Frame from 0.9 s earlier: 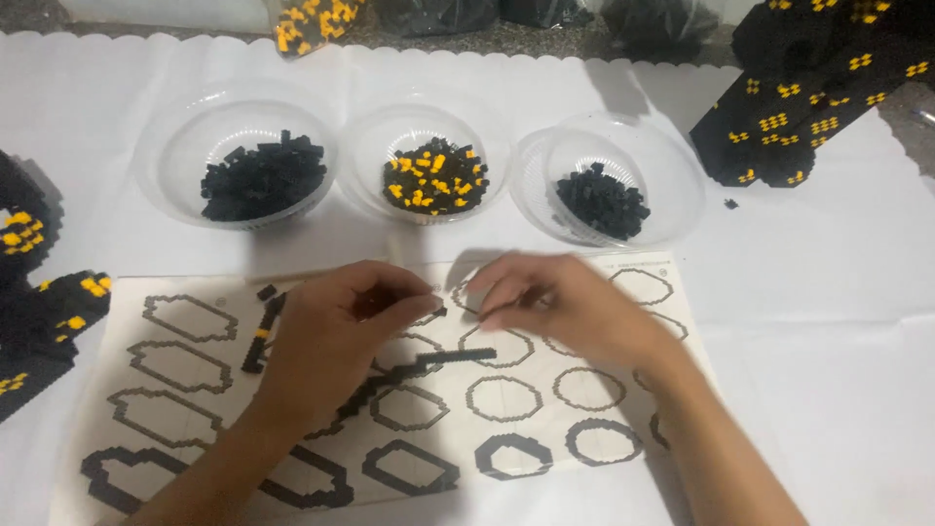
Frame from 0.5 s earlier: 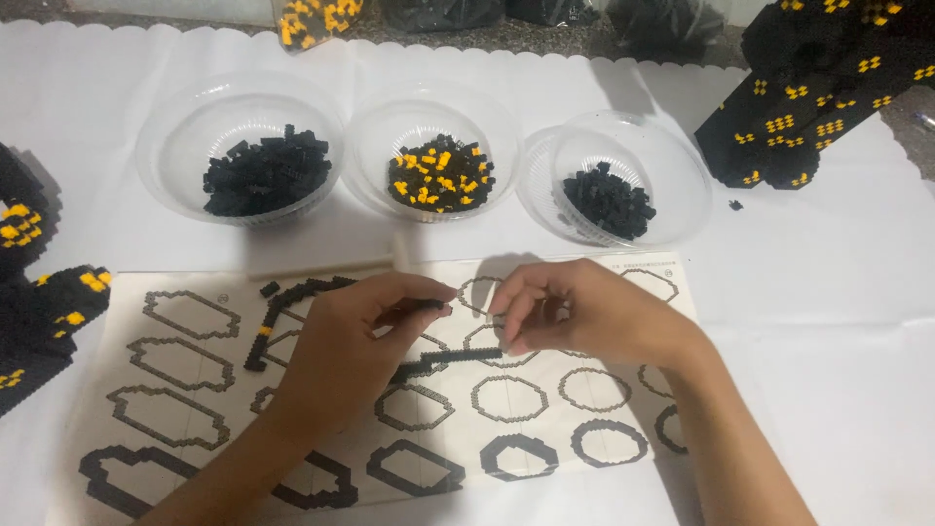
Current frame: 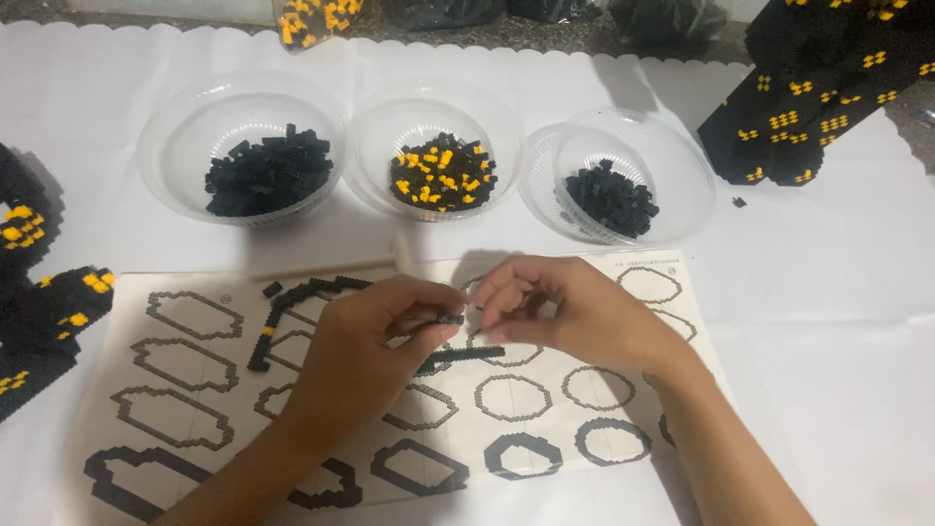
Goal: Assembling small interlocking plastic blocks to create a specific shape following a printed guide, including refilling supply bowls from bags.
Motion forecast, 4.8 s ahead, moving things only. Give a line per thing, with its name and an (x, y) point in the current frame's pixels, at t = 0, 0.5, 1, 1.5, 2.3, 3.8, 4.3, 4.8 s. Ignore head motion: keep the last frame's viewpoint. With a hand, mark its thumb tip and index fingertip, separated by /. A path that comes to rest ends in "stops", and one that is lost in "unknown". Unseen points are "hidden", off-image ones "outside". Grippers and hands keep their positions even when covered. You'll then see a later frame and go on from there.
small black block: (453, 319) (440, 317) (461, 284) (454, 288) (475, 308) (461, 337) stops
stepped strip of black blocks: (425, 364) (425, 364) (425, 364) (420, 353) (403, 341) stops
left hand: (445, 326)/(459, 297) (465, 327)/(456, 304) (475, 373)/(469, 329) (451, 353)/(459, 338) (432, 354)/(444, 316) (436, 343)/(453, 329) (431, 341)/(454, 336) (422, 341)/(453, 338)
right hand: (486, 342)/(470, 315) (452, 321)/(438, 297) (472, 277)/(459, 285) (465, 277)/(453, 294) (474, 322)/(468, 303) (474, 340)/(467, 325) stops

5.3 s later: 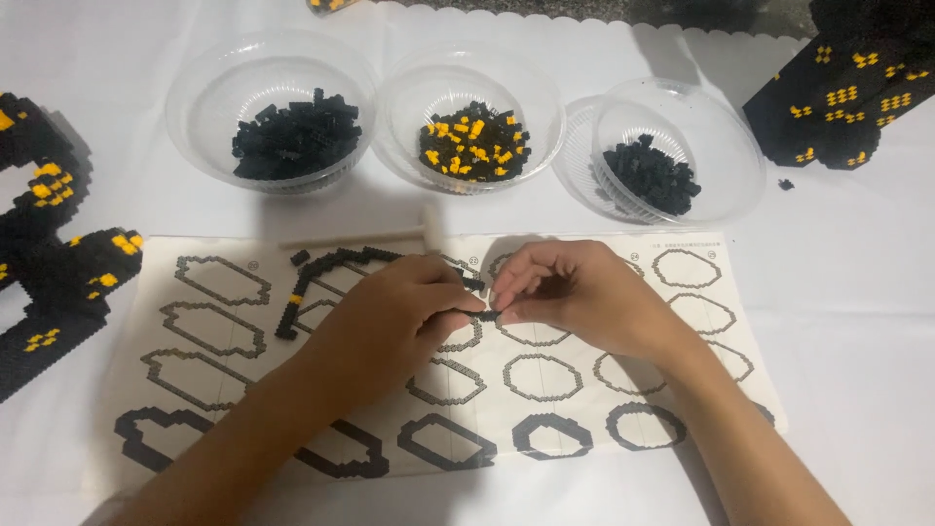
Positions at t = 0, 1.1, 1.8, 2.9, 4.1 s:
stepped strip of black blocks: (431, 316) (429, 312) (430, 313) (399, 322) (399, 322)
small white mallet: (381, 237) (381, 237) (381, 237) (388, 231) (442, 301)
left hand: (461, 315)/(481, 305) (457, 314)/(479, 304) (458, 316)/(480, 306) (367, 243)/(371, 234) (418, 296)/(431, 289)

